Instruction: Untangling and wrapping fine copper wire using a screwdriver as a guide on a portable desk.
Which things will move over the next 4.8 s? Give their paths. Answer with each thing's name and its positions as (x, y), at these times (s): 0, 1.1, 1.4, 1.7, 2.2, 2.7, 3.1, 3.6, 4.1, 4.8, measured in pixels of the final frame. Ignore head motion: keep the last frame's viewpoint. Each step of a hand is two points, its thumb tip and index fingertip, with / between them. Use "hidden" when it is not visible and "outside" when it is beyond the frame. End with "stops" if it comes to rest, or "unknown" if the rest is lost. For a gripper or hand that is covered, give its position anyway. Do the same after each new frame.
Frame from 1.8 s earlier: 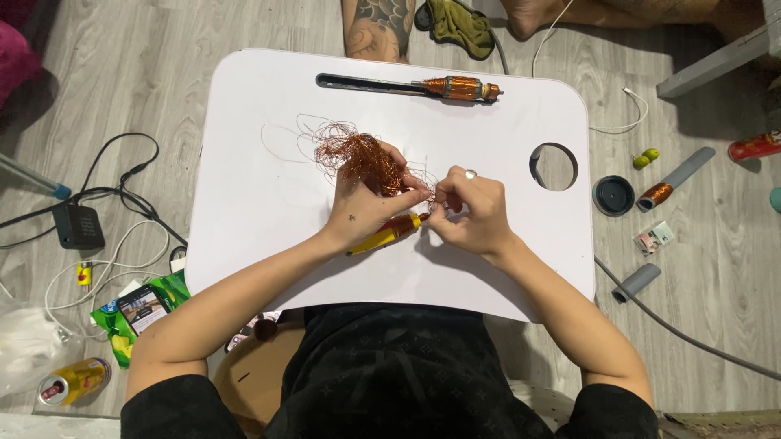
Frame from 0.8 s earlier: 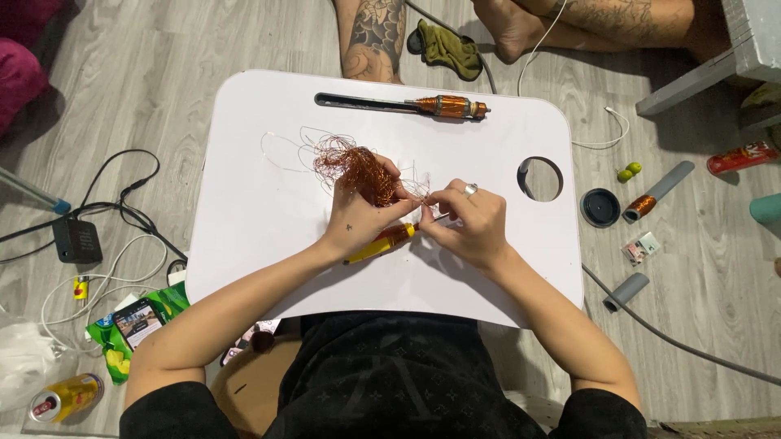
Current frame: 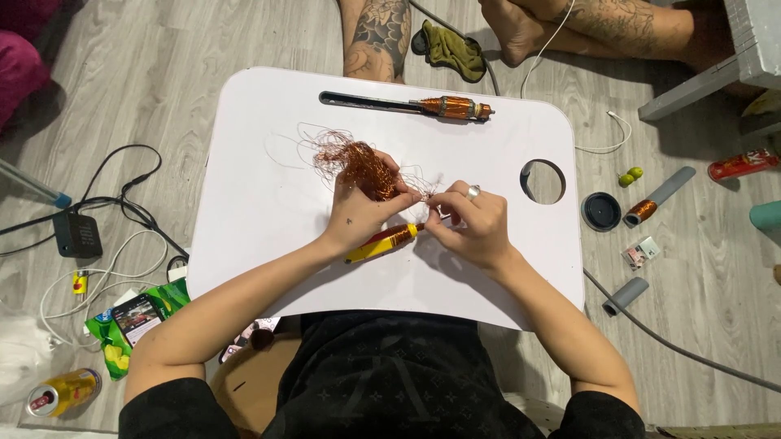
tangled copper wire bundle: (364, 168) (360, 153) (359, 149) (358, 151) (357, 155) (361, 157) (367, 165) (370, 167) (365, 162) (362, 163)
left hand: (416, 196)/(402, 170) (407, 175)/(393, 148) (413, 183)/(390, 145) (416, 193)/(393, 152) (415, 197)/(393, 156) (418, 200)/(397, 158) (422, 202)/(404, 163) (421, 206)/(403, 165) (417, 200)/(398, 165) (421, 199)/(401, 169)
right hand: (432, 203)/(434, 208) (446, 193)/(458, 171) (436, 194)/(433, 196) (437, 197)/(435, 207) (433, 200)/(432, 215) (435, 196)/(434, 210) (431, 207)/(440, 219) (434, 202)/(454, 228) (427, 206)/(444, 226) (430, 204)/(428, 215)

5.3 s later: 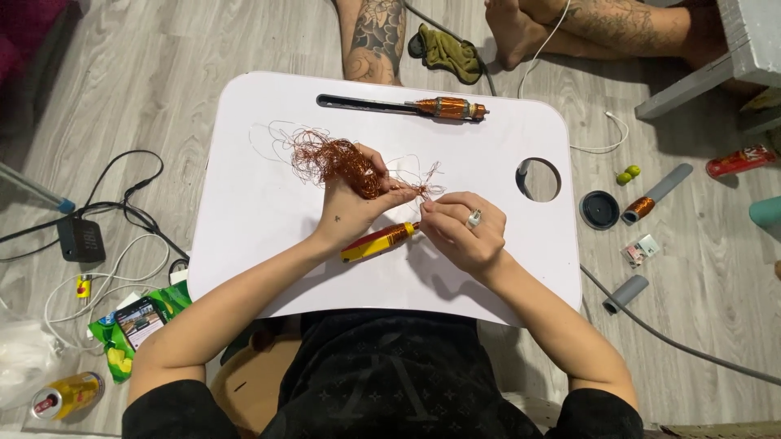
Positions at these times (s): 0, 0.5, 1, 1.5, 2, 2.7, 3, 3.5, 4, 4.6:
tangled copper wire bundle: (349, 166) (351, 174) (355, 202) (354, 191) (356, 198) (354, 199) (361, 202) (363, 200) (358, 203) (365, 230)
left hand: (415, 195)/(389, 170) (418, 205)/(394, 180) (414, 201)/(399, 194) (412, 203)/(395, 188) (417, 207)/(401, 190) (417, 208)/(401, 194) (416, 208)/(399, 195) (417, 206)/(401, 192) (410, 199)/(394, 190) (415, 214)/(402, 217)
right hand: (424, 204)/(427, 217) (425, 207)/(427, 226) (429, 206)/(428, 214) (434, 215)/(428, 222) (433, 200)/(447, 201) (430, 205)/(445, 239) (428, 201)/(441, 232) (425, 200)/(448, 223) (433, 199)/(448, 208) (436, 198)/(451, 209)

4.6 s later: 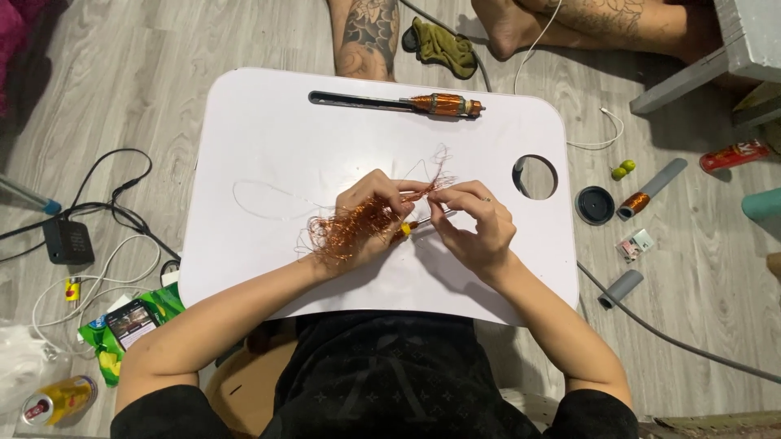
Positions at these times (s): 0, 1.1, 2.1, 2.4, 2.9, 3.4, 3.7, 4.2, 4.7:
tangled copper wire bundle: (361, 226) (368, 234) (381, 266) (382, 264) (382, 261) (384, 261) (380, 253) stops
left hand: (412, 208)/(398, 212) (422, 244)/(414, 224) (429, 229)/(422, 237) (430, 228)/(423, 236) (430, 229)/(425, 236) (435, 250)/(428, 239) (430, 246)/(424, 235) (427, 249)/(421, 231) (426, 247)/(421, 229)
right hand: (433, 193)/(448, 203) (436, 221)/(449, 219) (439, 204)/(452, 216) (436, 204)/(455, 211) (435, 197)/(457, 201) (440, 198)/(468, 198) (437, 201)/(461, 203) (436, 200)/(452, 204) (439, 200)/(450, 206)

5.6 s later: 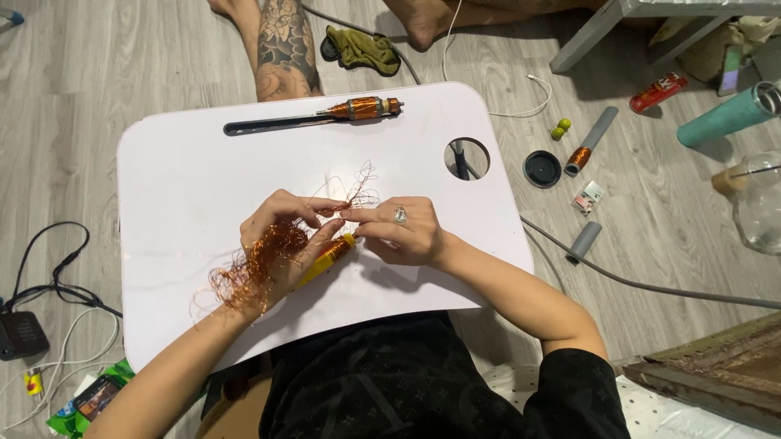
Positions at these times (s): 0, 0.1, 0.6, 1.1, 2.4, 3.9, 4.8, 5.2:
tangled copper wire bundle: (270, 250) (267, 249) (289, 289) (308, 298) (316, 285) (331, 295) (331, 292) (306, 271)
left hand: (339, 218)/(319, 218) (338, 217)/(318, 210) (319, 224)/(321, 239) (329, 248)/(330, 253) (351, 242)/(338, 243) (353, 251)/(346, 254) (352, 240)/(342, 247) (342, 234)/(327, 239)
right hand: (362, 229)/(360, 233) (364, 226)/(360, 232) (381, 211)/(358, 220) (353, 219)/(345, 220) (352, 216)/(361, 219) (356, 230)/(355, 228) (350, 220)/(349, 219) (364, 222)/(368, 222)

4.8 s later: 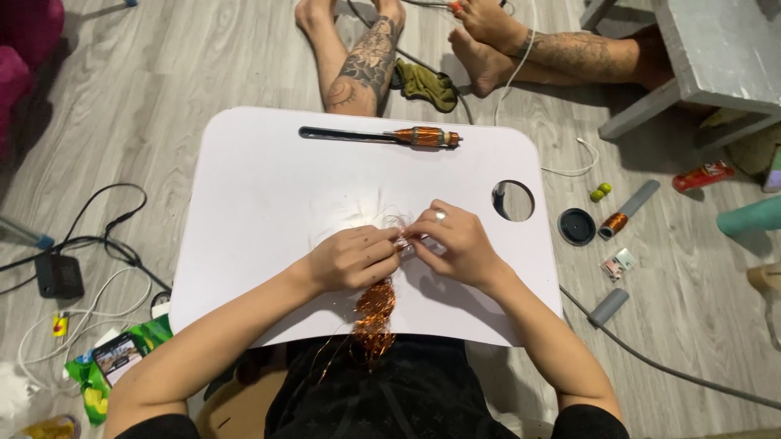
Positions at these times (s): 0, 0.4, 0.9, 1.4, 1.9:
tangled copper wire bundle: (377, 296) (359, 272) (337, 249) (340, 198) (339, 198)
left hand: (406, 253)/(395, 257) (401, 244)/(385, 246) (390, 230)/(378, 232) (400, 227)/(377, 212) (395, 230)/(372, 213)
right hand: (409, 233)/(408, 232) (419, 239)/(422, 239) (436, 214)/(438, 233) (422, 222)/(433, 216) (418, 226)/(434, 220)

